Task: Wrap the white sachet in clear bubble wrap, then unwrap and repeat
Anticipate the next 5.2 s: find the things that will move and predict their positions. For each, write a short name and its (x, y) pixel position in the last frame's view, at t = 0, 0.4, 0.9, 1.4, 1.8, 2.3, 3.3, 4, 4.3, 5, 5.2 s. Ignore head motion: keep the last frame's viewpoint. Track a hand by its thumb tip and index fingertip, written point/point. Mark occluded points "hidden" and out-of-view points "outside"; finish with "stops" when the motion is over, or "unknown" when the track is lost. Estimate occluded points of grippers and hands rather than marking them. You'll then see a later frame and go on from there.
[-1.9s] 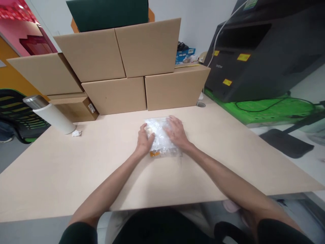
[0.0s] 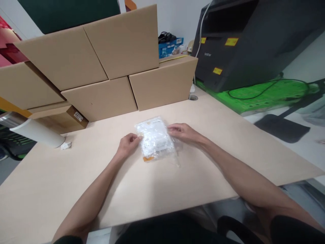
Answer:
white sachet with yellow circles: (155, 137) (155, 131) (156, 150) (153, 153) (137, 160) (138, 156) (113, 164) (108, 167) (102, 166) (134, 150) (135, 153)
clear bubble wrap sheet: (156, 140) (156, 133) (153, 140) (160, 147) (153, 146) (154, 144) (152, 141) (148, 144) (143, 145) (153, 139) (153, 139)
left hand: (141, 136)/(137, 139) (140, 131)/(139, 132) (138, 129)/(134, 122) (161, 166)/(159, 144) (141, 177)/(141, 157) (103, 178)/(101, 180) (105, 172)/(100, 181) (100, 175)/(95, 181) (96, 169)/(98, 174) (144, 160)/(144, 153) (131, 158)/(126, 149)

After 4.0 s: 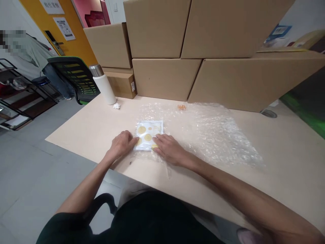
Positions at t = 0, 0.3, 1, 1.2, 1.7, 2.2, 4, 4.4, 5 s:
white sachet with yellow circles: (149, 136) (151, 131) (179, 133) (176, 136) (174, 134) (213, 123) (190, 147) (212, 135) (196, 128)
clear bubble wrap sheet: (193, 134) (194, 132) (202, 132) (200, 132) (195, 130) (215, 121) (183, 152) (212, 142) (196, 134)
left hand: (137, 138)/(132, 140) (145, 131)/(141, 136) (185, 146)/(183, 140) (170, 138)/(165, 128) (167, 130)/(155, 120) (216, 140)/(217, 130) (192, 120)/(194, 122) unknown
right hand: (153, 148)/(151, 144) (157, 143)/(152, 141) (189, 140)/(183, 137) (184, 137)/(181, 132) (180, 132)/(178, 136) unknown

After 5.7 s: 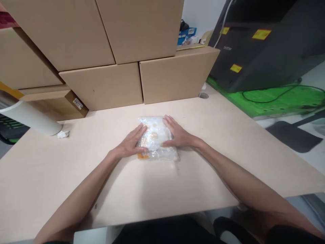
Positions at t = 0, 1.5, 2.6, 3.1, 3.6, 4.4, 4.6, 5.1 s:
white sachet with yellow circles: (155, 134) (156, 134) (155, 130) (125, 128) (128, 141) (132, 153) (133, 153) (103, 159)
clear bubble wrap sheet: (157, 138) (158, 138) (158, 136) (142, 125) (139, 138) (145, 148) stops
left hand: (148, 150)/(146, 126) (146, 147)/(145, 125) (144, 134)/(144, 122) (109, 130)/(114, 122) (113, 148)/(92, 137) (70, 183)/(66, 179) (116, 165)/(114, 173) (87, 167)/(83, 175)
right hand: (160, 145)/(161, 119) (166, 150)/(162, 123) (169, 128)/(166, 123) (179, 123)/(178, 115) (172, 128)/(170, 115) (180, 134)/(170, 138) stops

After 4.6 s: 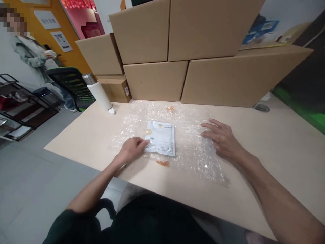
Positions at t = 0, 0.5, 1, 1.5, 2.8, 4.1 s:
white sachet with yellow circles: (160, 138) (135, 135) (130, 136) (136, 133) (184, 133) (187, 149)
clear bubble wrap sheet: (170, 139) (169, 139) (165, 134) (166, 134) (187, 128) (188, 137)
left hand: (146, 142)/(142, 147) (124, 136)/(120, 141) (120, 136)/(116, 140) (121, 123)/(134, 125) (192, 141)/(192, 128) (169, 132)/(170, 92)
right hand: (213, 139)/(200, 138) (213, 137)/(201, 138) (144, 148)/(138, 142) (139, 134)/(134, 133) (190, 136)/(193, 121) (198, 142)/(188, 138)

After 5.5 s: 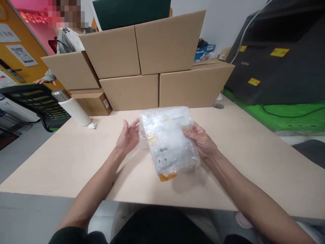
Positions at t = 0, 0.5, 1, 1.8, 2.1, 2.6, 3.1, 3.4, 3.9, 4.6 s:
white sachet with yellow circles: (168, 140) (167, 137) (165, 136) (167, 132) (168, 134) (165, 139) (160, 139) (161, 140) (164, 140) (165, 141)
left hand: (133, 119)/(149, 119) (160, 138)/(155, 131) (156, 140)/(150, 127) (157, 153)/(156, 129) (158, 153)/(155, 130) (159, 156)/(155, 130) (159, 156)/(155, 133) (159, 158)/(156, 132) (151, 139)/(149, 142) (154, 143)/(147, 139)
right hand: (181, 130)/(180, 123) (173, 129)/(177, 130) unknown

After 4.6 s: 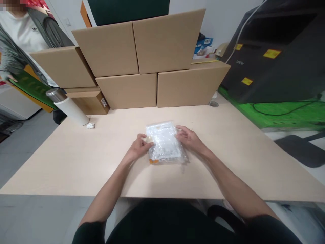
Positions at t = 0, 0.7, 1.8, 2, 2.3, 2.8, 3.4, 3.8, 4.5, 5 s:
white sachet with yellow circles: (164, 142) (166, 146) (170, 137) (160, 134) (143, 128) (147, 144) (147, 144) (137, 149) (120, 150) (121, 149)
clear bubble wrap sheet: (166, 144) (167, 148) (170, 141) (164, 138) (155, 126) (161, 135) (156, 139) (156, 138) (155, 141) (153, 136)
left hand: (154, 143)/(147, 139) (154, 141)/(147, 142) (155, 142)/(159, 138) (146, 133)/(152, 134) (136, 137)/(143, 136) (135, 151)/(129, 143) (123, 156)/(124, 157) (123, 151)/(124, 159) (108, 155)/(107, 159) (118, 148)/(122, 147)
right hand: (175, 135)/(175, 129) (176, 135)/(182, 140) (176, 132)/(177, 132) (172, 138)/(168, 132) (167, 150)/(163, 140) (176, 142)/(171, 144) (187, 151)/(182, 152) (188, 152)/(182, 151) (140, 161)/(133, 155) (130, 147)/(125, 150)

